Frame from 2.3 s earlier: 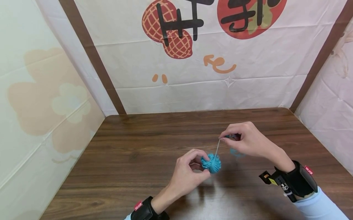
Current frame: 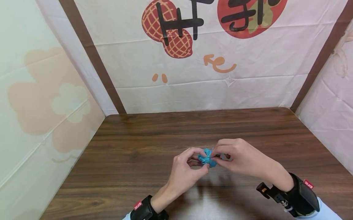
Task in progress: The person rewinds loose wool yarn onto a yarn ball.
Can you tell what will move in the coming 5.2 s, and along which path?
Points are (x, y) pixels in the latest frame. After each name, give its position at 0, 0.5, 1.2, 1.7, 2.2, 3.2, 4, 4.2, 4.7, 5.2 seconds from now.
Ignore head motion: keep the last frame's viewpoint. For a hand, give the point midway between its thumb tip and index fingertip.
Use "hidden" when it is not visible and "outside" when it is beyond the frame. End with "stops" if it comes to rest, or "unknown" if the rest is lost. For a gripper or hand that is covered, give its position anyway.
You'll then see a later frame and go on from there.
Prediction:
blue yarn ball: (208, 158) (212, 162) (216, 166) (217, 169) (219, 170) (212, 159) (200, 147) (204, 154) (211, 162) (211, 161)
left hand: (200, 161) (202, 165) (206, 169) (207, 171) (208, 172) (199, 163) (190, 151) (195, 157) (201, 164) (201, 163)
right hand: (206, 161) (208, 156) (215, 140) (217, 137) (220, 131) (226, 131) (211, 179) (209, 176) (209, 159) (210, 145)

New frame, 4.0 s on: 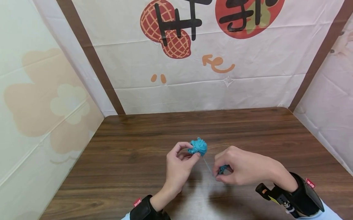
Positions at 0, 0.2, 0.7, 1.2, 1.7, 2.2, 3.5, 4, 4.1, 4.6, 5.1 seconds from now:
blue yarn ball: (199, 147) (203, 153) (210, 162) (210, 161) (210, 164) (210, 165) (206, 152) (198, 145) (198, 146) (209, 156) (212, 162)
left hand: (189, 151) (194, 157) (201, 164) (201, 163) (200, 166) (200, 167) (195, 155) (189, 150) (190, 151) (198, 159) (203, 160)
right hand: (210, 179) (208, 176) (208, 159) (209, 145) (211, 141) (213, 138) (215, 142) (201, 171) (199, 170) (204, 153) (205, 150)

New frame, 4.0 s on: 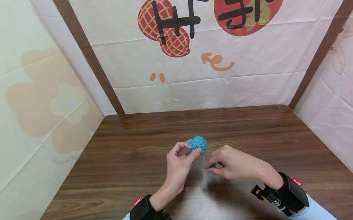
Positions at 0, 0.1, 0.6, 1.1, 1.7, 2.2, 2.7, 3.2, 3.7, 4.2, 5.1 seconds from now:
blue yarn ball: (198, 145) (198, 146) (209, 156) (213, 161) (215, 165) (215, 166) (215, 164) (198, 144) (203, 149) (206, 155) (209, 163)
left hand: (189, 149) (190, 151) (198, 159) (203, 160) (204, 164) (204, 165) (203, 162) (188, 145) (194, 150) (198, 155) (200, 163)
right hand: (201, 170) (199, 170) (204, 152) (205, 149) (210, 138) (213, 135) (214, 134) (207, 154) (204, 161) (204, 152) (204, 146)

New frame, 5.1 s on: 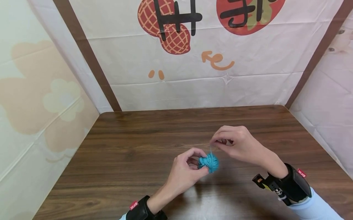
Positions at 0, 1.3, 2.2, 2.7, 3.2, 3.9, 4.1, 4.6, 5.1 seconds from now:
blue yarn ball: (209, 163) (216, 174) (199, 139) (205, 152) (207, 155) (211, 157) (212, 157) (214, 160) (216, 163)
left hand: (200, 163) (205, 172) (189, 139) (198, 151) (199, 154) (202, 157) (202, 158) (204, 160) (206, 163)
right hand: (206, 145) (212, 135) (204, 159) (204, 157) (205, 150) (208, 139) (208, 137) (211, 133) (215, 131)

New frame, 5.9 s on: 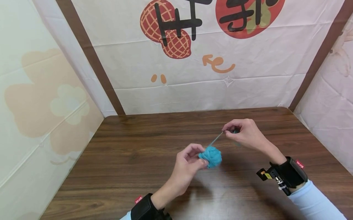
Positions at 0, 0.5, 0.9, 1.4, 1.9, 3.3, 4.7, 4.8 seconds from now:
blue yarn ball: (211, 157) (198, 143) (201, 147) (209, 157) (211, 160) (219, 171) (198, 147) (199, 149)
left hand: (199, 157) (188, 144) (191, 147) (201, 157) (202, 160) (208, 170) (188, 149) (190, 150)
right hand: (218, 132) (210, 161) (206, 167) (207, 157) (209, 146) (215, 134) (209, 172) (208, 174)

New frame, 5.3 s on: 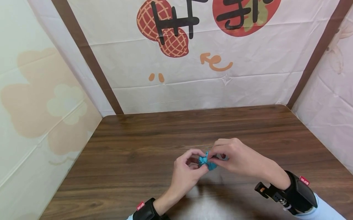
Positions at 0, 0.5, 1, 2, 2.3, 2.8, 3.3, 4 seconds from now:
blue yarn ball: (207, 161) (209, 161) (209, 162) (212, 165) (213, 165) (200, 149) (193, 145) (205, 160)
left hand: (199, 160) (199, 161) (199, 162) (201, 165) (201, 165) (187, 150) (182, 146) (196, 159)
right hand: (203, 162) (204, 151) (207, 141) (211, 134) (214, 132) (214, 144) (202, 170) (201, 165)

